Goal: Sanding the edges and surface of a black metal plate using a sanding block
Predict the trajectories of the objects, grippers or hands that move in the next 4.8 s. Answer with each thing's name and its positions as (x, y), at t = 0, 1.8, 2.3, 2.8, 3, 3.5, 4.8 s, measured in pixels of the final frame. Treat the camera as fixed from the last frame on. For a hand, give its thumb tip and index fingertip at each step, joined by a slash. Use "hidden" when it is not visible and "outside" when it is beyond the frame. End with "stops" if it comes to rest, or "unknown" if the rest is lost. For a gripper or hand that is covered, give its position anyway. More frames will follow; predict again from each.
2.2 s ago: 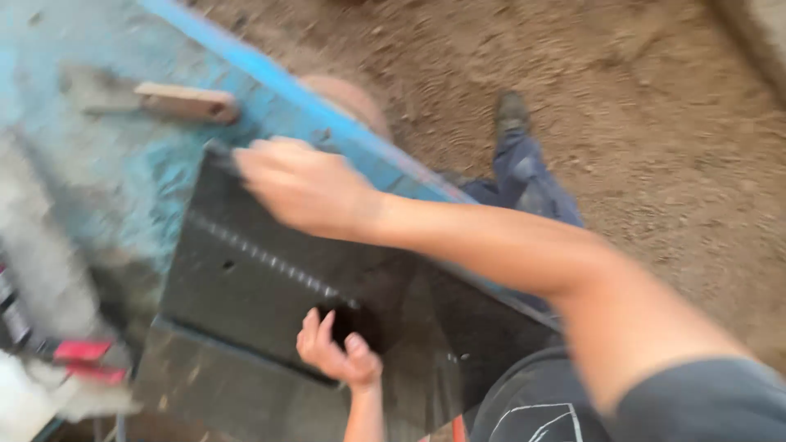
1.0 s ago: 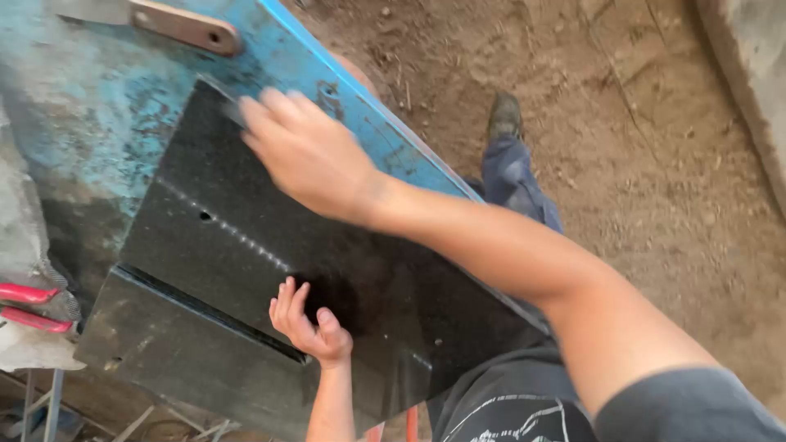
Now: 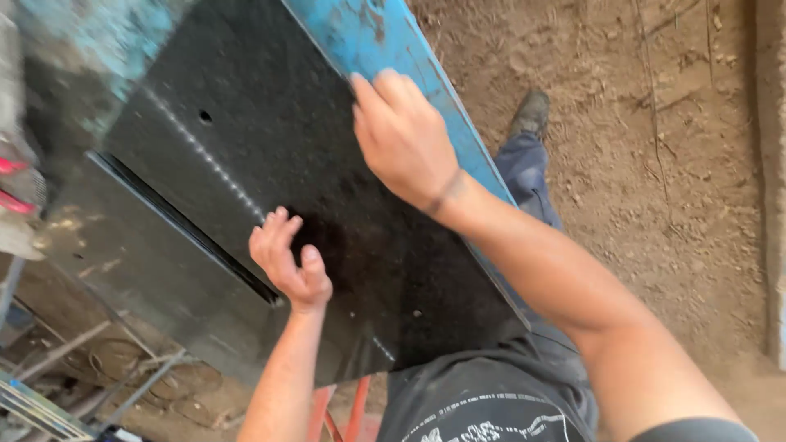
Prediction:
dark gray sandpaper piece: (350, 90) (352, 225) (352, 225) (352, 225) (352, 225) hidden hidden
wooden-handled putty knife: hidden hidden hidden hidden (568, 122) (535, 229) (520, 206)
left hand: (312, 253)/(298, 221) (371, 224)/(330, 205) (428, 218)/(385, 192) (415, 221)/(389, 196) (420, 217)/(388, 192) (431, 216)/(392, 188) (431, 218)/(394, 191)

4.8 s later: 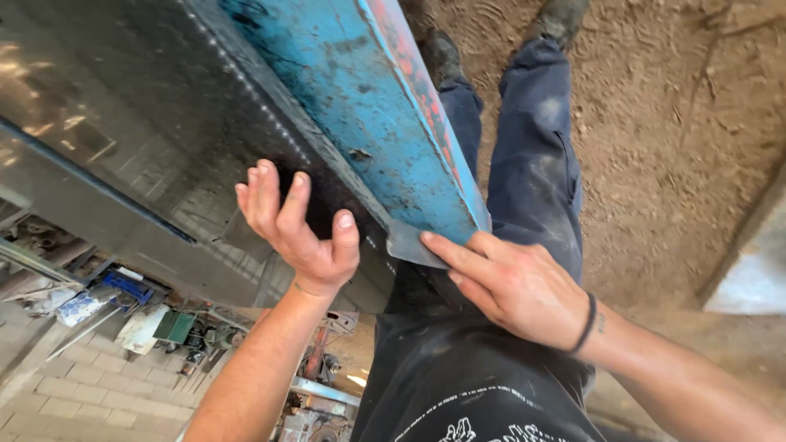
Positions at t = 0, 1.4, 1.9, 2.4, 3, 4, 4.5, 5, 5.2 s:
wooden-handled putty knife: (440, 255) (429, 235) (426, 233) (418, 225) (409, 209) (396, 195) (392, 187) (414, 182) (424, 184)
right hand: (458, 272)/(427, 236) (453, 262)/(419, 219) (449, 260)/(415, 214) (440, 255)/(407, 206) (429, 240)/(400, 188) (422, 230)/(390, 175) (419, 222)/(384, 165) (442, 224)/(405, 170) (440, 214)/(408, 172)

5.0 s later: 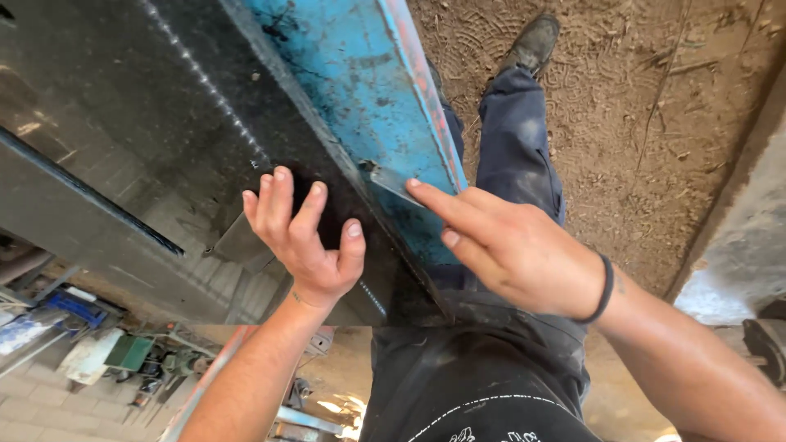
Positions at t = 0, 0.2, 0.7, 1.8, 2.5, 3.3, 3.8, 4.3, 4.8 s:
dark gray sandpaper piece: (239, 243) (239, 243) (239, 243) (239, 243) (239, 243) (263, 249) (406, 303) (392, 281) (385, 265)
wooden-handled putty knife: (420, 198) (428, 200) (410, 207) (402, 219) (412, 229) outside (277, 1) stops
left hand: (350, 227)/(318, 190) (348, 228)/(320, 192) (348, 228)/(322, 195) (348, 228)/(322, 195) (350, 227)/(319, 195) (279, 267)/(223, 248) (408, 314)/(397, 299) (214, 226)/(187, 198) (211, 228)/(185, 200)
right hand: (449, 236)/(414, 186) (449, 226)/(416, 187) (428, 227)/(393, 191) (423, 241)/(390, 197) (433, 248)/(398, 203) (369, 85)/(297, 3) (404, 341)/(397, 313) (400, 296)/(395, 264) (385, 283)/(385, 252)

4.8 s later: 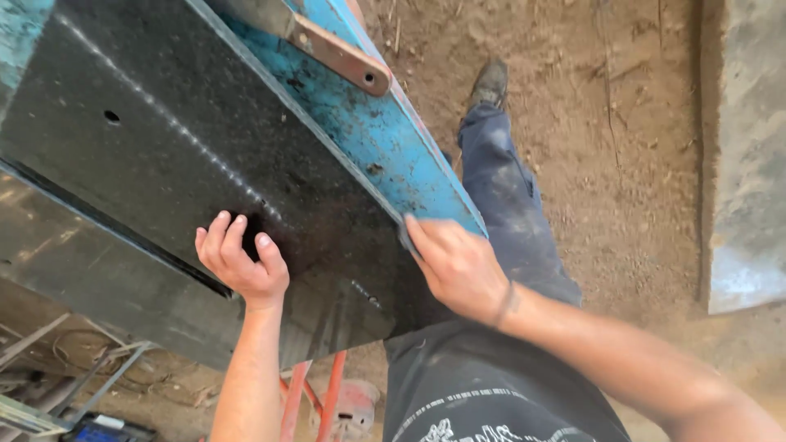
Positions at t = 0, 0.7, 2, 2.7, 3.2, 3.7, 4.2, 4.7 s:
dark gray sandpaper piece: (407, 236) (302, 138) (392, 225) (287, 123) (295, 136) (385, 228) (404, 245) (400, 238)
right hand: (409, 250)/(403, 222) (327, 160)/(318, 130) (392, 241)/(389, 208) (316, 160)/(313, 123) (312, 170)/(320, 121) (387, 253)/(395, 208) (400, 272)/(411, 224) (395, 277)/(405, 221)

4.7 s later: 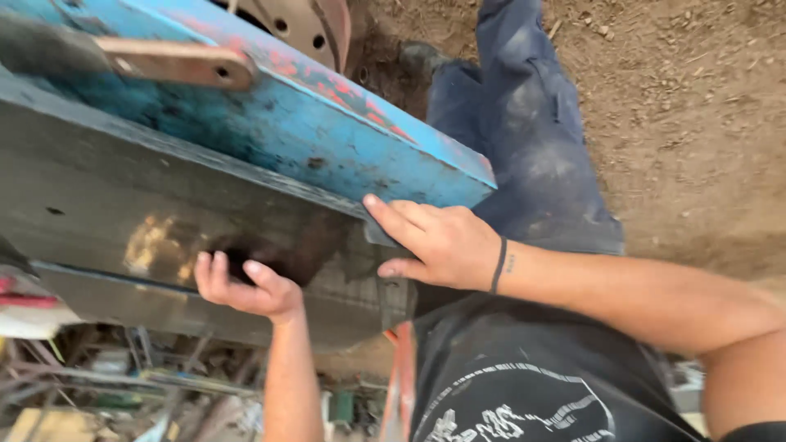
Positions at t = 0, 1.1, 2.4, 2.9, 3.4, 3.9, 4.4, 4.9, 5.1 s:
dark gray sandpaper piece: (379, 232) (529, 272) (397, 219) (474, 241) (423, 285) (361, 271) (391, 255) (319, 241) (288, 246)
left hand: (247, 266)/(217, 257) (251, 267)/(225, 257) (325, 345)/(325, 335) unknown
right hand: (391, 275)/(380, 210) (545, 274)/(519, 250) (488, 258)/(436, 227) (520, 233)/(448, 230) (465, 309)/(414, 278) (389, 281)/(391, 283) (432, 271)/(412, 273) (333, 249)/(322, 237) (363, 268)/(348, 268)

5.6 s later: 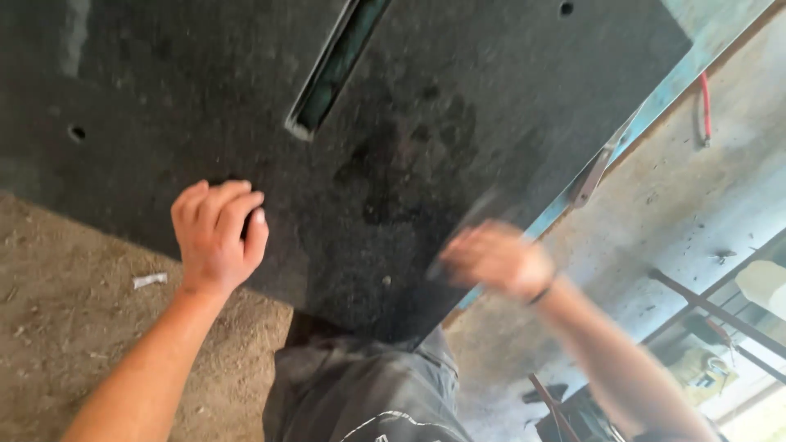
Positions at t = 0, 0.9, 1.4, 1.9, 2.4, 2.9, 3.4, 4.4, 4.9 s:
dark gray sandpaper piece: (464, 233) (637, 78) (566, 116) (515, 221) (512, 195) (602, 46) (500, 113) (609, 96) (561, 160)
left hand: (258, 210)/(260, 197) (279, 237)/(262, 212) (263, 218)/(249, 210) (265, 220)/(251, 210) (264, 229)/(251, 217) unknown
right hand: (470, 258)/(457, 246) (595, 119)/(591, 99) (538, 163)/(542, 114) (518, 301)/(491, 267) (514, 288)/(478, 226) (550, 154)/(543, 93) (494, 188)/(471, 139) (559, 206)/(571, 119) (527, 238)/(520, 202)

